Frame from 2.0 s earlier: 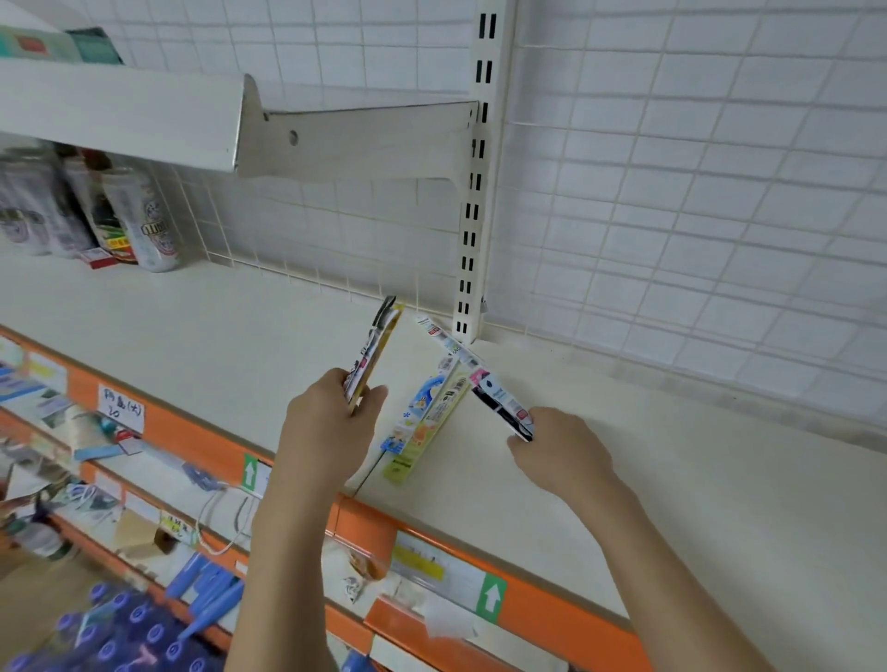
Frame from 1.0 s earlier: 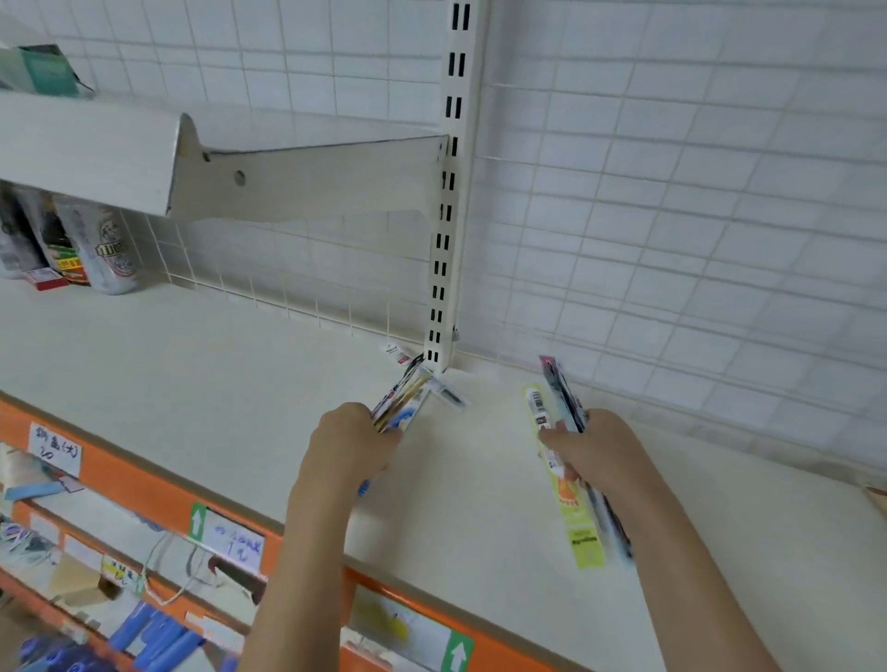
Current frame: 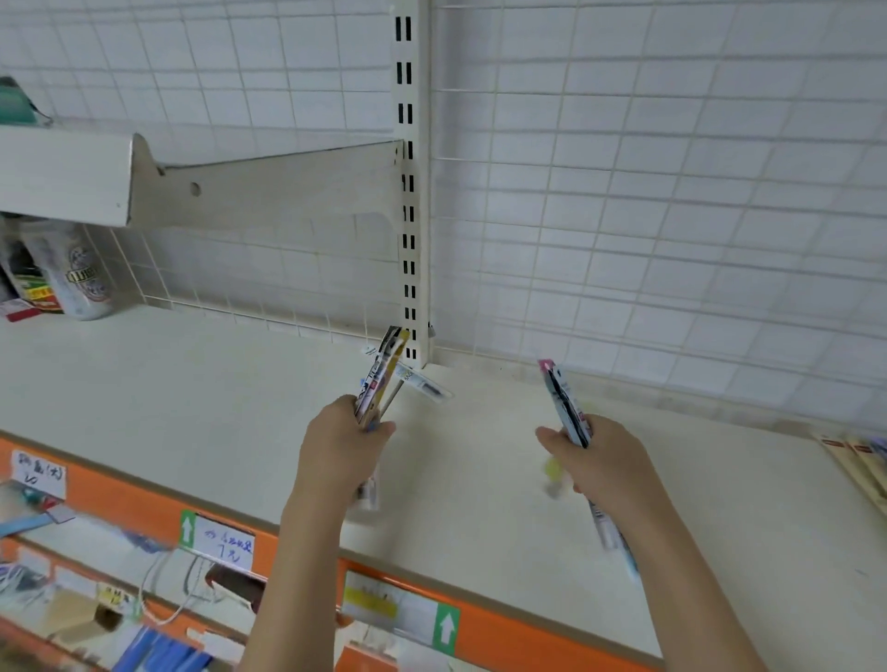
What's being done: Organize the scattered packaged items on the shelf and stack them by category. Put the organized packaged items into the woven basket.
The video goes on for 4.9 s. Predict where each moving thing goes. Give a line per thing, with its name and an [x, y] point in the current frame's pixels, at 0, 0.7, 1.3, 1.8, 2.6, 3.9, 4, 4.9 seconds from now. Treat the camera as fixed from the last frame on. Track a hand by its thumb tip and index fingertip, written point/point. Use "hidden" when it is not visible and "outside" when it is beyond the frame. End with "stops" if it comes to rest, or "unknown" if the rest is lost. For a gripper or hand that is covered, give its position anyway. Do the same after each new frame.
bunch of black and yellow slim packets: [374, 395] [395, 348] [398, 368] [519, 382] [694, 420] outside outside outside
bunch of black and pale blue slim packets: [577, 430] [638, 451] [648, 440] [779, 451] outside outside outside outside
blue cartoon slim packet: hidden hidden [425, 406] [535, 409] [821, 416] hidden hidden hidden
white slim packet: [413, 378] [422, 385] [407, 433] [560, 357] hidden hidden hidden hidden
left hand: [384, 420]/[372, 430] [414, 367]/[413, 382] [414, 382]/[412, 384] [544, 405]/[533, 409] [739, 458]/[722, 463] outside outside outside
right hand: [543, 433]/[557, 457] [634, 464]/[644, 470] [632, 449]/[650, 464] [728, 440]/[744, 461] outside outside outside outside

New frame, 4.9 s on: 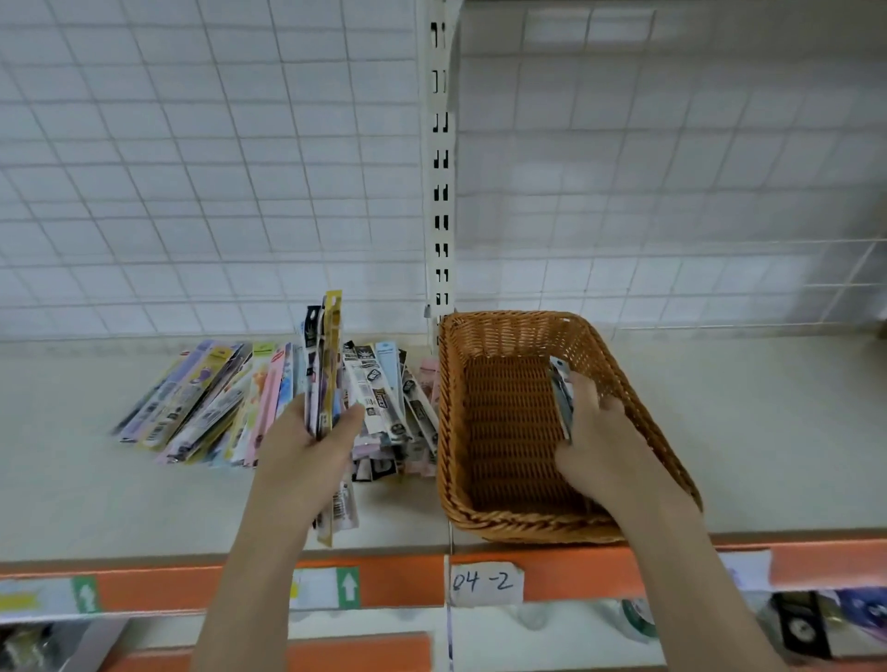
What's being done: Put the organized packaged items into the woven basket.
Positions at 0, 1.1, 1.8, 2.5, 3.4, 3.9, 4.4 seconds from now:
bunch of black and yellow slim packets: [324, 402] [511, 438] [517, 440] [480, 439] stops
bunch of black and pale blue slim packets: [564, 402] [581, 439] stops
bunch of lavender and gold slim packets: [173, 395] [173, 395] [173, 395] [173, 395] [183, 392] [186, 381] [163, 353]
left hand: [361, 397]/[361, 402] [544, 425]/[476, 352] [540, 404]/[504, 396] [221, 432]/[226, 432] [204, 388]/[160, 375] [186, 394]/[164, 386] [170, 367]/[155, 360]
right hand: [563, 437]/[571, 367] [645, 407]/[639, 401] [670, 403]/[649, 391] [357, 386]/[353, 389] [286, 382]/[281, 387] [321, 396]/[376, 384] [344, 402]/[371, 391]

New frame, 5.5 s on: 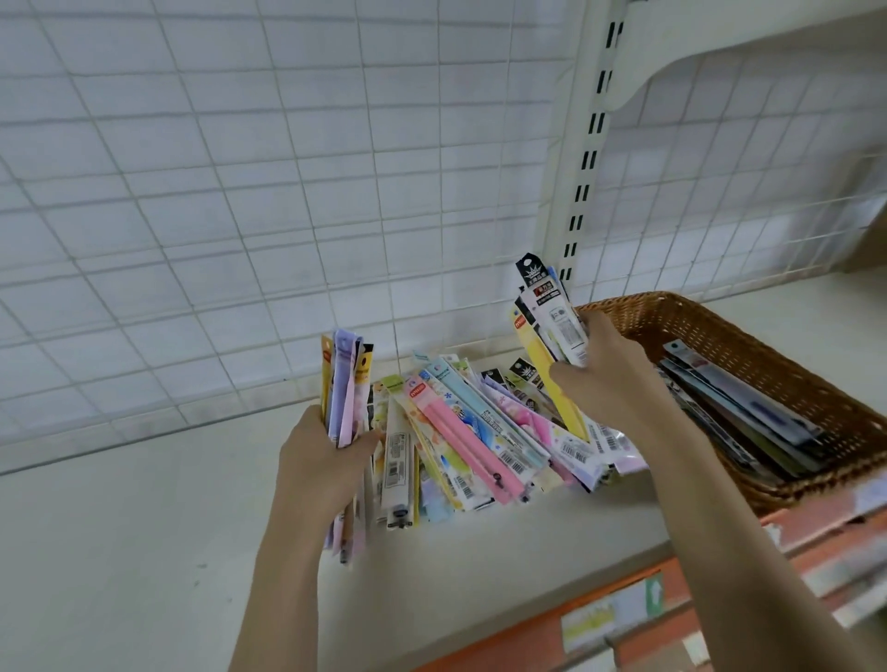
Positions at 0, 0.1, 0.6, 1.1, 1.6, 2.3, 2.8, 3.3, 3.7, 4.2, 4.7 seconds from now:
bunch of lavender and gold slim packets: [344, 423] [346, 420] [462, 403] [621, 403] [719, 324] [698, 405] [673, 401] stops
bunch of black, white and yellow slim packets: [571, 363] [584, 344] [737, 329] [736, 387] [748, 404] [762, 406] stops
bunch of purple and multicolored slim packets: hidden hidden [562, 414] [562, 414] [562, 414] [562, 414] [562, 414] [562, 414] [548, 417] [548, 415] [531, 405]
left hand: [372, 430]/[351, 432] [373, 426]/[353, 431] [485, 402]/[473, 413] [653, 392]/[630, 413] [753, 319]/[715, 321] [704, 374]/[670, 361] [646, 373]/[626, 378] [363, 480]/[369, 487] [343, 470]/[351, 478] [348, 470]/[358, 476] [344, 467]/[341, 465]
right hand: [556, 363]/[563, 337] [565, 340]/[571, 313] [716, 328]/[721, 311] [729, 393]/[716, 319] [739, 367]/[723, 337] [775, 344]/[753, 341] [721, 346]/[698, 344] [526, 404]/[520, 384] [524, 411]/[560, 389] [535, 419]/[550, 402] [528, 403]/[556, 402]

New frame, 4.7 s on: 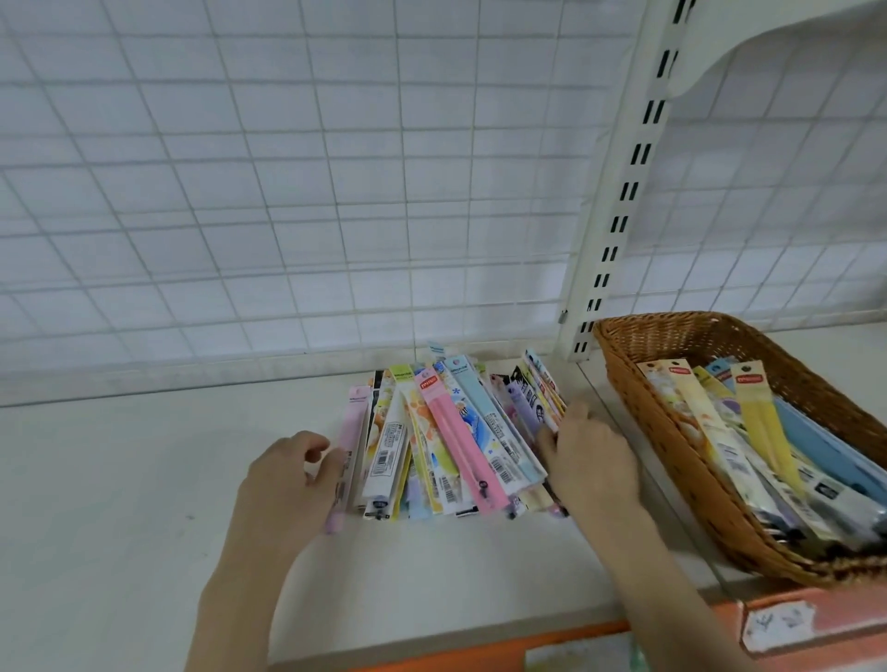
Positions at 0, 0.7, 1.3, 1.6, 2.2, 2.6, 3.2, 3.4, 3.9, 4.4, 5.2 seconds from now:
bunch of purple and multicolored slim packets: [543, 416] [564, 435] [582, 408] [574, 407] [567, 414] [571, 420] [567, 418] [549, 416] [690, 337] [823, 416] [806, 447]
bunch of pink and green slim packets: [427, 443] [427, 443] [425, 442] [431, 442] [432, 443] [408, 438] [368, 434] [338, 434] [414, 413] [708, 390] [781, 417]
left hand: [335, 448]/[335, 446] [350, 426]/[320, 423] [426, 435]/[389, 439] [418, 397]/[381, 419] [462, 423]/[387, 410] [441, 424]/[427, 429] [391, 426]/[379, 407] [364, 425]/[352, 407] [434, 398]/[419, 376] [675, 374]/[672, 358] [755, 387]/[709, 367]
right hand: [539, 414]/[570, 418] [555, 432]/[568, 439] [586, 419]/[595, 391] [580, 417]/[590, 384] [577, 424]/[585, 395] [550, 421]/[577, 403] [567, 407]/[576, 388] [548, 394]/[553, 375] [680, 322]/[690, 321] [806, 388]/[816, 385] [806, 372]/[797, 385]

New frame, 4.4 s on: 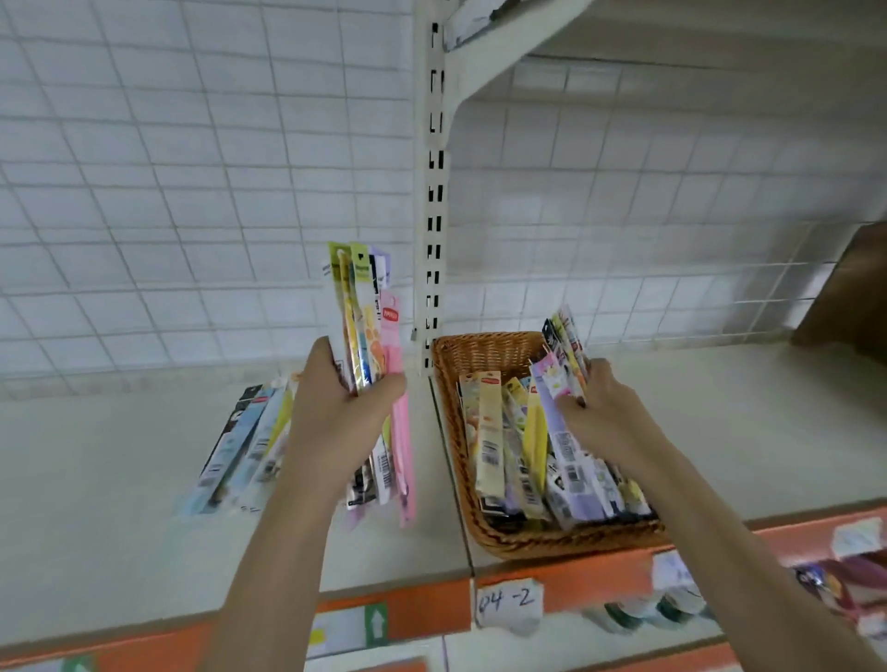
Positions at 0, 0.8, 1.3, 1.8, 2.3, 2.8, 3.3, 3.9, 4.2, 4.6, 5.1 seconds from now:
bunch of purple and multicolored slim packets: [571, 416] [566, 445] [582, 442] stops
bunch of pink and green slim packets: [371, 377] [431, 400] [529, 440] [530, 451] [515, 445] stops
bunch of orange and blue cartoon packets: [321, 424] [321, 424] [321, 424] [321, 424] [321, 424] [321, 424] [316, 417] [347, 425] [381, 420] [401, 423] [399, 432]
bunch of light blue and yellow slim packets: [243, 446] [243, 446] [243, 446] [243, 446] [243, 446] [243, 446] [243, 446] [243, 446] [256, 442] [270, 438] [274, 442]
left hand: [399, 371]/[381, 355] [460, 382]/[432, 366] [531, 411]/[501, 350] [539, 403]/[481, 370] [411, 384]/[402, 379] [190, 441]/[191, 442] [150, 442]/[150, 438] [178, 445]/[179, 436] [230, 427]/[188, 433] [344, 434]/[264, 389] [282, 445]/[256, 417]
right hand: [560, 392]/[573, 390] [566, 379]/[574, 392] [628, 399]/[617, 405] [613, 392]/[609, 389] [537, 371]/[534, 373] [328, 402]/[338, 413] [268, 422]/[349, 380] [325, 446]/[362, 381] [366, 437]/[396, 380] [390, 452]/[417, 383] [387, 454]/[412, 391]

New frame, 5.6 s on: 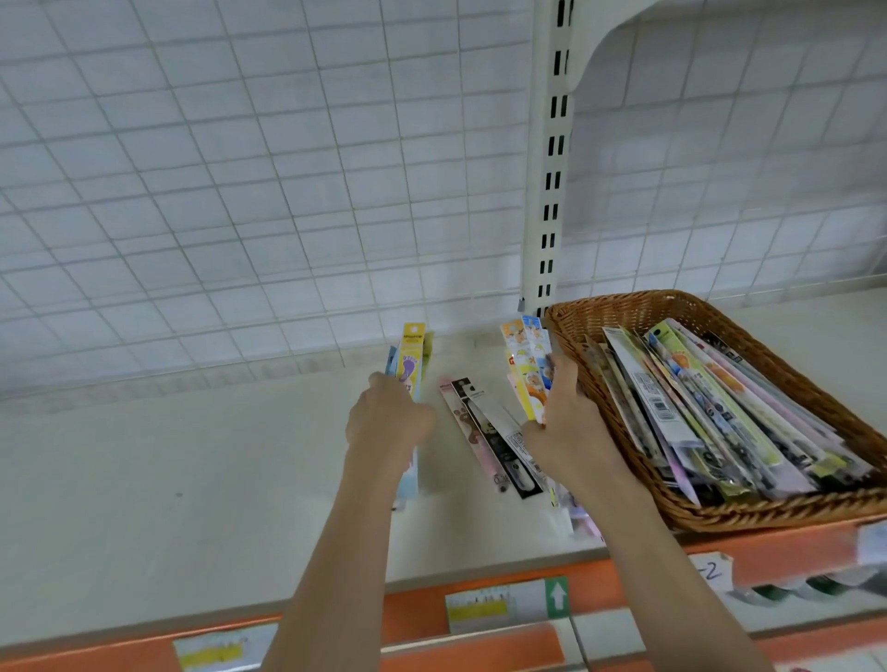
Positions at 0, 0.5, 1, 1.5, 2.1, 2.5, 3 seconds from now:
bunch of orange and blue cartoon packets: [536, 395] [544, 398] [534, 393] [498, 340] [744, 277] [714, 355] [793, 395]
bunch of light blue and yellow slim packets: [406, 402] [464, 405] [456, 415] [372, 380] [467, 346] [528, 294] [670, 311]
left hand: [405, 416]/[389, 396] [496, 412]/[447, 399] [458, 419]/[444, 400] [385, 387]/[366, 380] [479, 347]/[460, 335] [536, 292]/[521, 272] [704, 291]/[662, 267]
right hand: [532, 422]/[549, 352] [533, 429]/[555, 353] [531, 423]/[543, 354] [498, 374]/[507, 290] [732, 307]/[748, 232] [699, 368]/[717, 332] [786, 319]/[774, 349]

